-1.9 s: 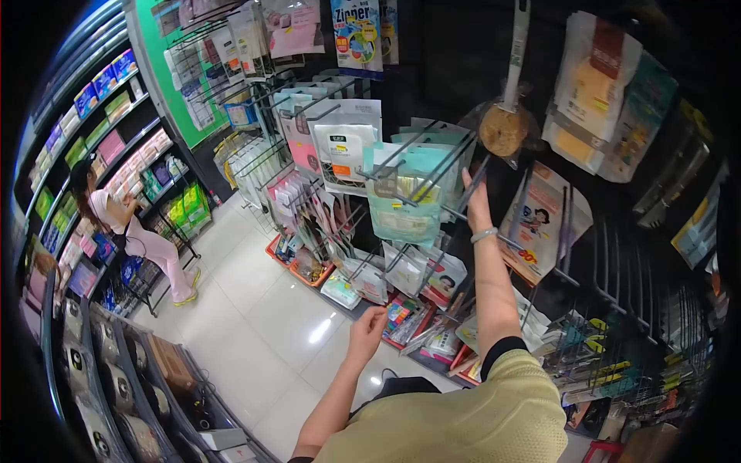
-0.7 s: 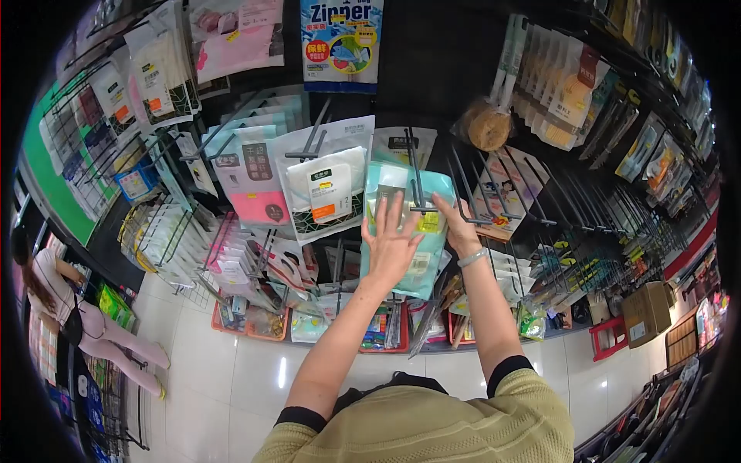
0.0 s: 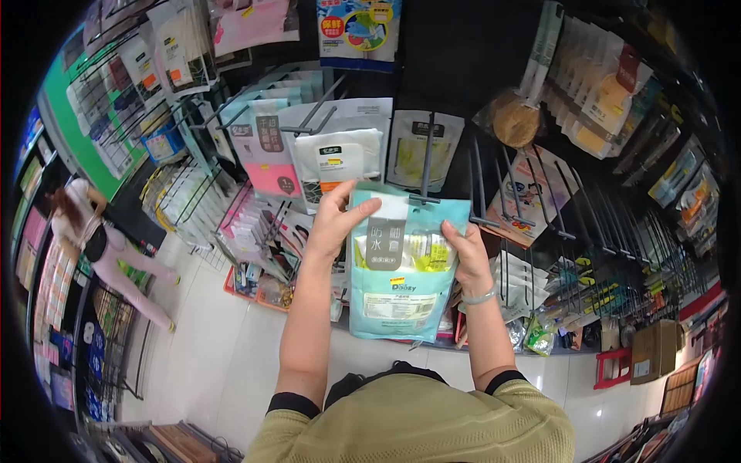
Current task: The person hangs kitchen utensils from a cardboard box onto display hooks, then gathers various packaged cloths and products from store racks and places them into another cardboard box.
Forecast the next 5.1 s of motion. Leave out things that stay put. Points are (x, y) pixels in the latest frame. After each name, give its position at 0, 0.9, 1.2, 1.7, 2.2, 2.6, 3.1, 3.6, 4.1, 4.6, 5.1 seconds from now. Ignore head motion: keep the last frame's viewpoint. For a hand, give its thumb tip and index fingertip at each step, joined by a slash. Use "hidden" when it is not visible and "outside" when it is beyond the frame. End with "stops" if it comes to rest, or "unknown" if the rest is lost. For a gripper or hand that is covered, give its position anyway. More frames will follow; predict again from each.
teal packs with yellow-green contents: (403, 266) (260, 358) (226, 363) (213, 349) (211, 304) (213, 283) (186, 291) (197, 305) (347, 366) (542, 397) (623, 376)
teal packs of pink hair towels: (267, 145) (267, 145) (267, 145) (266, 144) (272, 153) (266, 156) (235, 190) (225, 240) (477, 419) outside outside
left hand: (377, 205)/(372, 182) (207, 354)/(204, 350) (184, 359)/(181, 355) (172, 340)/(173, 338) (172, 293)/(173, 292) (178, 267)/(179, 265) (164, 272)/(166, 269) (190, 280)/(191, 274) (349, 328)/(350, 318) (544, 360)/(541, 362) (622, 349)/(620, 347)
right hand: (443, 227)/(436, 222) (292, 171)/(287, 155) (291, 135)/(304, 115) (271, 122)/(323, 80) (279, 108)/(292, 88) (269, 106)/(276, 104) (234, 132)/(241, 132) (220, 185)/(231, 185) (531, 439)/(529, 430) outside outside

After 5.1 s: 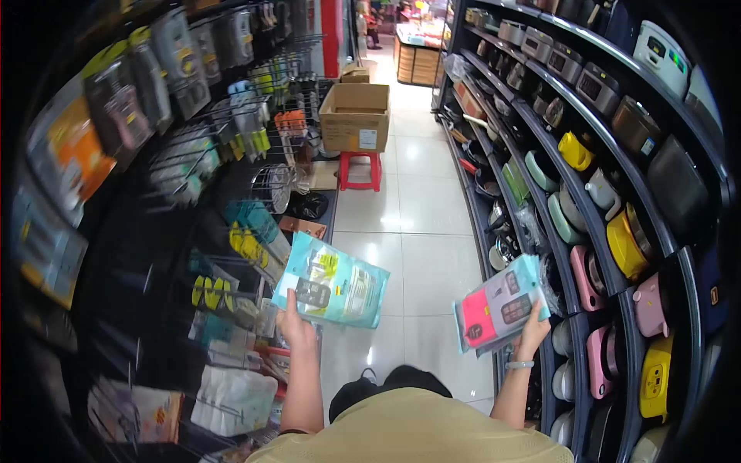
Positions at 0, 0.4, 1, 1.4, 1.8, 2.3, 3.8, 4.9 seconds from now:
teal packs with yellow-green contents: (333, 284) (365, 205) (356, 121) (349, 85) (346, 68) (351, 63) (343, 97) hidden
teal packs of pink hair towels: (500, 306) (486, 245) (430, 128) (394, 79) (370, 72) (367, 90) (371, 102) hidden
left hand: (290, 291)/(290, 286) (327, 213)/(331, 213) (332, 129)/(329, 132) (331, 92)/(330, 94) (327, 74)/(325, 76) (335, 69)/(333, 71) (342, 116)/(336, 115) (435, 247)/(434, 253)
right hand: (538, 301)/(532, 299) (517, 233)/(512, 235) (455, 118)/(453, 121) (418, 72)/(416, 74) (387, 66)/(385, 69) (377, 84)/(376, 88) (369, 106)/(370, 98) (353, 227)/(351, 229)

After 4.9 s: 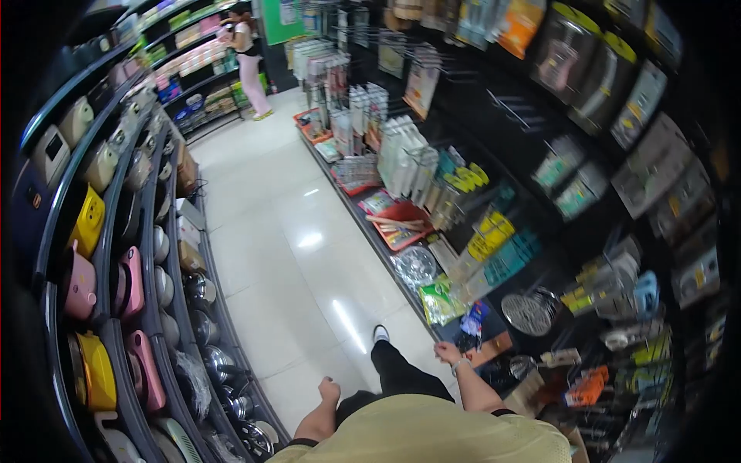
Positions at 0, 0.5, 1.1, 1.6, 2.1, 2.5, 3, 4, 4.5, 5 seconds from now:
left hand: (332, 383)/(331, 379) (290, 346)/(284, 343) (252, 257)/(253, 258) (245, 185)/(247, 185) (219, 182)/(219, 184) (210, 142)/(212, 143) (260, 75)/(261, 76) (295, 46)/(299, 44) (296, 46)/(296, 47) (289, 45)/(290, 45)
right hand: (432, 349)/(433, 349) (421, 268)/(424, 269) (347, 226)/(349, 229) (330, 196)/(331, 200) (269, 122)/(270, 125) (284, 131)/(284, 133) (281, 126)/(280, 128) (287, 66)/(288, 67) (287, 54)/(289, 54) (287, 43)/(291, 40)

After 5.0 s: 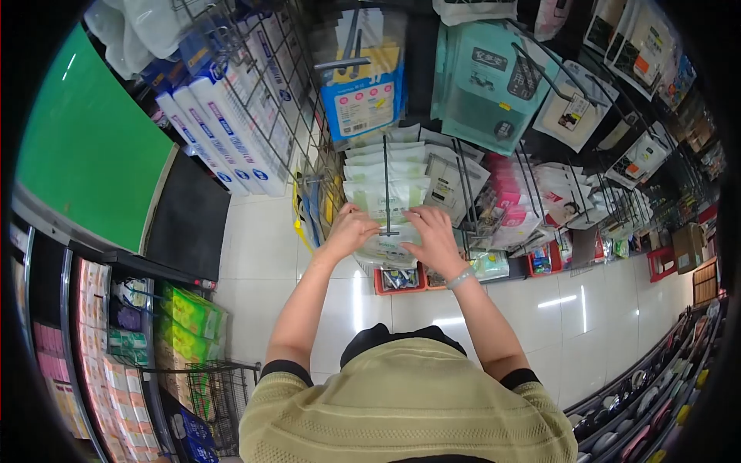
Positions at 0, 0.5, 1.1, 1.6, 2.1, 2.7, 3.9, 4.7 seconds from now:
white-green disposable tablecloth packs: (388, 231) (378, 249) (414, 296) (397, 277) (407, 280) (459, 298) (486, 359) (540, 392)
white-green disposable tablecloth packs: (387, 171) (387, 171) (387, 171) (387, 171) (387, 171) (395, 181) (404, 247) (531, 317)
left hand: (377, 231)/(376, 229) (368, 207)/(370, 200) (381, 192)/(379, 192) (381, 242)/(381, 242) (374, 231)/(374, 230) (376, 163)/(374, 150) (380, 243)/(380, 241) (545, 305)/(544, 302)
right hand: (409, 238)/(410, 220) (409, 252)/(407, 250) (446, 284)/(445, 282) (426, 278)/(426, 276) (435, 275)/(432, 271) (493, 309)/(492, 306) (517, 374)/(518, 373) (563, 414)/(564, 412)

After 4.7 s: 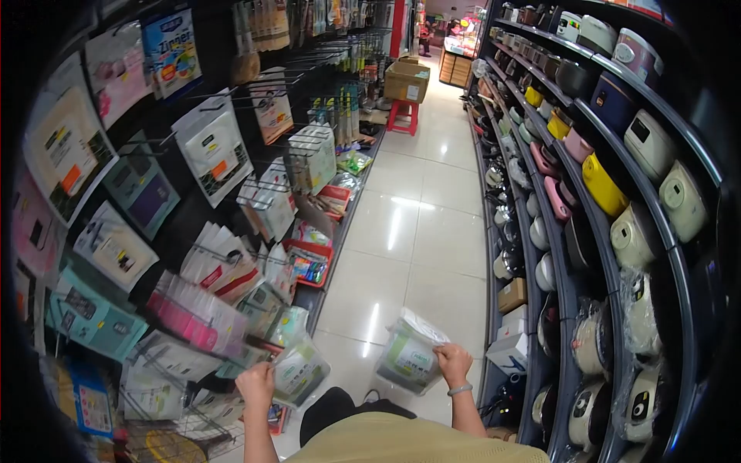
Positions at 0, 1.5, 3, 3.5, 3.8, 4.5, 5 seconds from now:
white-green disposable tablecloth packs: (412, 353) (459, 188) (452, 83) (419, 67) (406, 73) (402, 90) (401, 83)
white-green disposable tablecloth packs: (298, 368) (385, 142) (403, 90) (398, 78) (397, 78) (409, 67) (413, 59)
left hand: (271, 370)/(269, 369) (383, 129)/(380, 127) (403, 75)/(401, 74) (399, 64)/(398, 64) (399, 63)/(398, 63) (411, 52)/(411, 52) (416, 43)/(416, 42)
right hand: (439, 352)/(437, 349) (476, 149)/(478, 151) (459, 57)/(461, 58) (426, 43)/(429, 45) (416, 49)/(417, 50) (414, 65)/(414, 65) (418, 64)/(415, 60)

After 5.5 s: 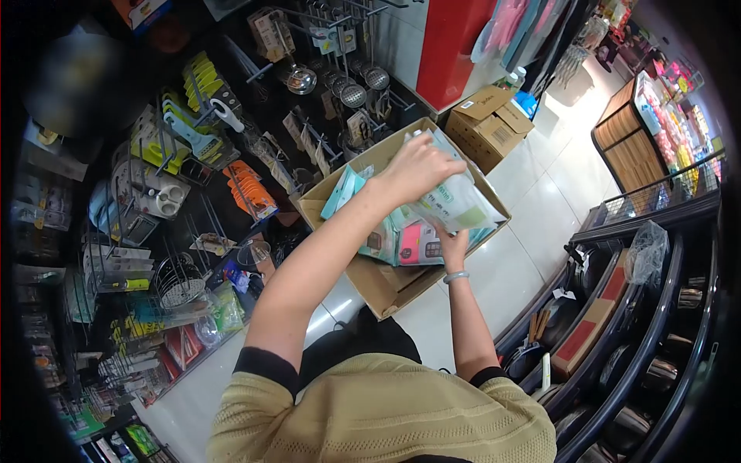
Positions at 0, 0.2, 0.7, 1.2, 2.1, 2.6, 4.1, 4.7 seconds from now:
white-green disposable tablecloth packs: (449, 194) (427, 193) (402, 207) (402, 207) hidden hidden hidden hidden
left hand: (441, 172)/(452, 171) (436, 168)/(445, 163) (280, 333)/(277, 329) (302, 442)/(307, 442) outside outside (101, 413)/(94, 410) (98, 406)/(96, 403)
right hand: (434, 226)/(452, 215) (418, 231)/(437, 220) (371, 264)/(383, 243) (215, 388)/(202, 378) (179, 435)/(176, 433) (170, 451)/(169, 449) (118, 420)/(117, 418) (109, 415)/(108, 412)

